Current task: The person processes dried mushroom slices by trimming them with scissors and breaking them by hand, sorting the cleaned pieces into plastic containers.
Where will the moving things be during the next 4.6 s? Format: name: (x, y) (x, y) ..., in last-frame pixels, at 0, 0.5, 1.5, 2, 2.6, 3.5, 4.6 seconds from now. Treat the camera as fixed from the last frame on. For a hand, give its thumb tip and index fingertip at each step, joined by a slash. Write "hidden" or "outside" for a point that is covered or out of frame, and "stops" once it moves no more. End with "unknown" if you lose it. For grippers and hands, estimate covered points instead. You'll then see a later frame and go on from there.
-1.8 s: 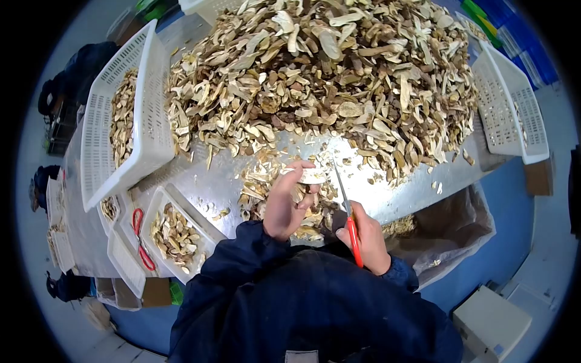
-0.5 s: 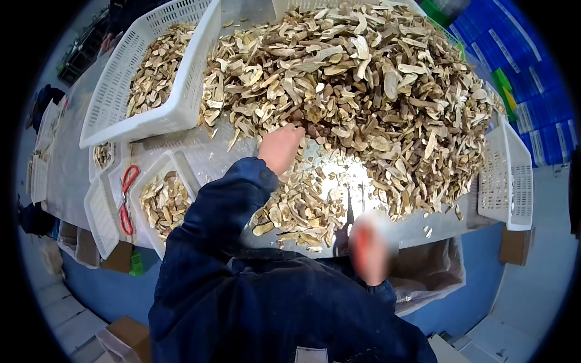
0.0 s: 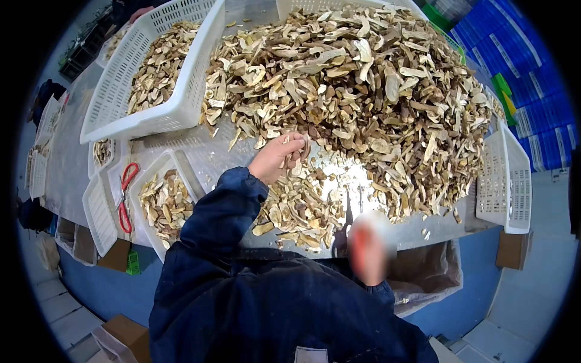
red-handled scissors with yellow grip: (360, 221) (350, 226) (374, 219) (369, 217) (370, 221) (366, 226) (356, 239)
handful of dried mushroom slices: (292, 150) (319, 177) (244, 167) (284, 140) (266, 160) (312, 175) (322, 194)
left hand: (301, 141)/(305, 142) (320, 184)/(323, 178) (241, 147)/(252, 143) (288, 142)/(291, 132) (273, 142)/(274, 138) (315, 175)/(319, 173) (321, 189)/(323, 180)
right hand: (351, 232)/(364, 226) (334, 245)/(354, 218) (357, 229)/(369, 222) (356, 228)/(371, 221) (359, 232)/(372, 226) (352, 237)/(367, 221) (348, 258)/(351, 236)

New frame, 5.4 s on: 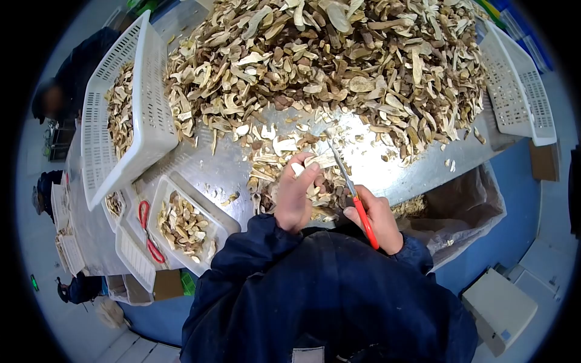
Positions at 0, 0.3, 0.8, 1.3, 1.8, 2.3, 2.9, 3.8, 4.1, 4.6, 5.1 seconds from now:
red-handled scissors with yellow grip: (354, 193) (365, 184) (374, 167) (366, 172) (364, 171) (367, 172) (366, 172) (366, 174) (368, 186) (359, 198) (366, 185)
handful of dried mushroom slices: (313, 164) (283, 166) (170, 236) hidden hidden hidden hidden hidden hidden hidden hidden
small dried mushroom pieces: hidden hidden hidden hidden (258, 155) (295, 143) (291, 149) (319, 144) (322, 151) (317, 171) hidden
left hand: (314, 165)/(313, 155) (281, 167)/(284, 154) (165, 235)/(166, 228) (275, 154)/(276, 141) (264, 141)/(272, 137) (306, 153)/(308, 142) (299, 153)/(307, 142) (325, 149)/(325, 151) (333, 154)/(334, 155) (335, 176)/(334, 180) (255, 133)/(254, 133)
right hand: (343, 214)/(350, 188) (350, 203)/(360, 179) (364, 184)/(371, 169) (357, 189)/(369, 172) (356, 188)/(371, 168) (358, 188)/(373, 169) (355, 188)/(372, 169) (357, 191)/(372, 171) (355, 213)/(370, 176) (351, 220)/(363, 189) (356, 202)/(370, 185)

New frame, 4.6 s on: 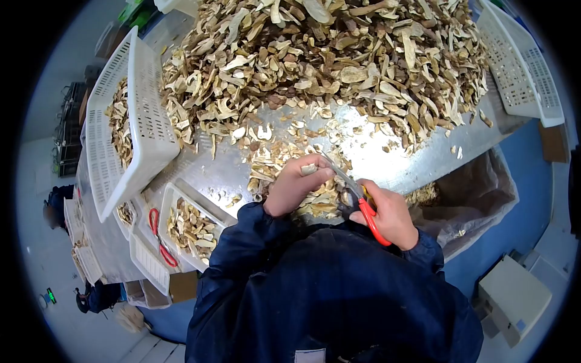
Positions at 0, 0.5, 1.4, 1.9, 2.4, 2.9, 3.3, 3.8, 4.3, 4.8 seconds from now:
red-handled scissors with yellow grip: (358, 193) (365, 180) stops
few dried mushroom slices: hidden hidden (212, 142) (218, 168) (235, 148) (240, 146) (243, 145) (199, 181) hidden hidden
left hand: (329, 173)/(329, 177) (248, 136)/(248, 135) (225, 137)/(223, 138) (210, 155)/(216, 151) (246, 145)/(243, 144) (252, 148)/(244, 148) (255, 149)/(250, 140) (211, 182)/(206, 176) (218, 196)/(217, 185) (273, 150)/(269, 146)
right hand: (351, 217)/(361, 184) (356, 198)/(370, 179) stops

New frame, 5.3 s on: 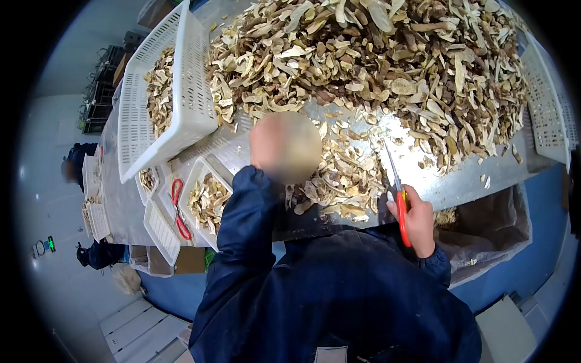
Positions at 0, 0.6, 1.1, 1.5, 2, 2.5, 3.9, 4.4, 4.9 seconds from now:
bunch of dried mushroom slices: hidden hidden (278, 121) (279, 154) (277, 157) (252, 140) (254, 140) (253, 148) (281, 132)
left hand: (293, 131)/(289, 123) (263, 123)/(272, 116) (287, 121)/(279, 117) (273, 139)/(282, 130) (266, 140)/(265, 144) (245, 117)/(249, 125) (254, 117)/(259, 114) (246, 132)/(257, 121) (285, 132)/(283, 121)

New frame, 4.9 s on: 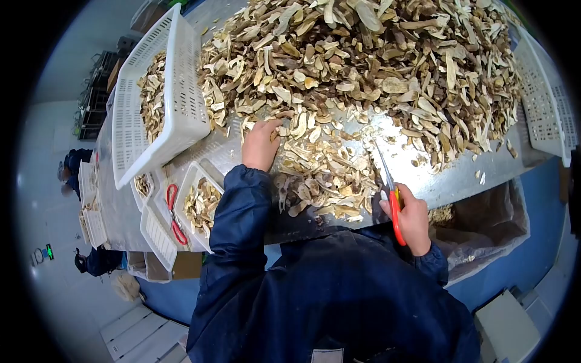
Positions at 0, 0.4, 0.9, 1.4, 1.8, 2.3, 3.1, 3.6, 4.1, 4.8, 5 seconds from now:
red-handled scissors with yellow grip: (391, 186) (389, 186) (370, 191) (371, 189) (374, 197) (412, 177) (416, 181) (416, 179) (411, 182) stops
bunch of dried mushroom slices: (273, 134) (281, 141) (350, 155) (346, 156) (337, 175) (208, 207) hidden hidden hidden hidden hidden
left hand: (277, 134)/(275, 124) (276, 131)/(281, 137) (348, 157)/(353, 155) (347, 164)/(349, 164) (332, 180)/(332, 183) (212, 213)/(207, 205) (213, 206)/(209, 203) (235, 197)/(223, 189) (206, 209)/(201, 211) (367, 223)/(370, 219) (373, 220)/(376, 216)
right hand: (382, 202)/(394, 190) (380, 204)/(393, 187) (354, 214)/(373, 176) (354, 209)/(369, 183) (362, 219)/(374, 185) (401, 191)/(411, 183) (405, 192)/(418, 181) (404, 193)/(417, 181) (400, 194)/(416, 183) stops

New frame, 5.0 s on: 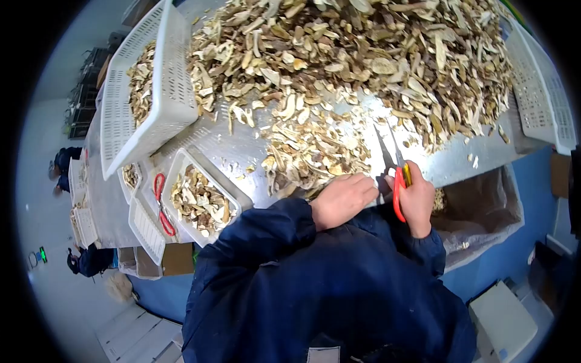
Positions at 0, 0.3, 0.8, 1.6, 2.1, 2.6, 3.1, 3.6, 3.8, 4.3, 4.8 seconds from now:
red-handled scissors with yellow grip: (399, 162) (396, 151) (395, 143) (403, 152) (358, 161) (354, 170) (413, 149) (415, 145) (414, 146) (360, 175) (390, 164)
small tan mushroom slice: hidden hidden (238, 109) (271, 121) (307, 113) (308, 120) hidden hidden hidden hidden hidden
small brown mushroom slice: hidden hidden hidden hidden hidden hidden hidden hidden (270, 113) (308, 137) (254, 143)
left hand: (365, 200)/(368, 196) (272, 142)/(271, 138) (240, 110)/(233, 108) (260, 115)/(267, 108) (309, 118)/(315, 106) (307, 126)/(315, 114) (246, 117)/(240, 116) (258, 120)/(259, 116) (272, 121)/(265, 120) (319, 144)/(318, 138) (257, 127)/(262, 116)
right hand: (389, 177)/(406, 163) (394, 169)/(401, 162) (387, 163)/(404, 146) (388, 170)/(404, 148) (346, 189)/(360, 153) (343, 189)/(355, 168) (397, 162)/(408, 149) (403, 160)/(407, 148) (400, 161)/(407, 148) (346, 203)/(361, 165) (374, 178)/(386, 164)

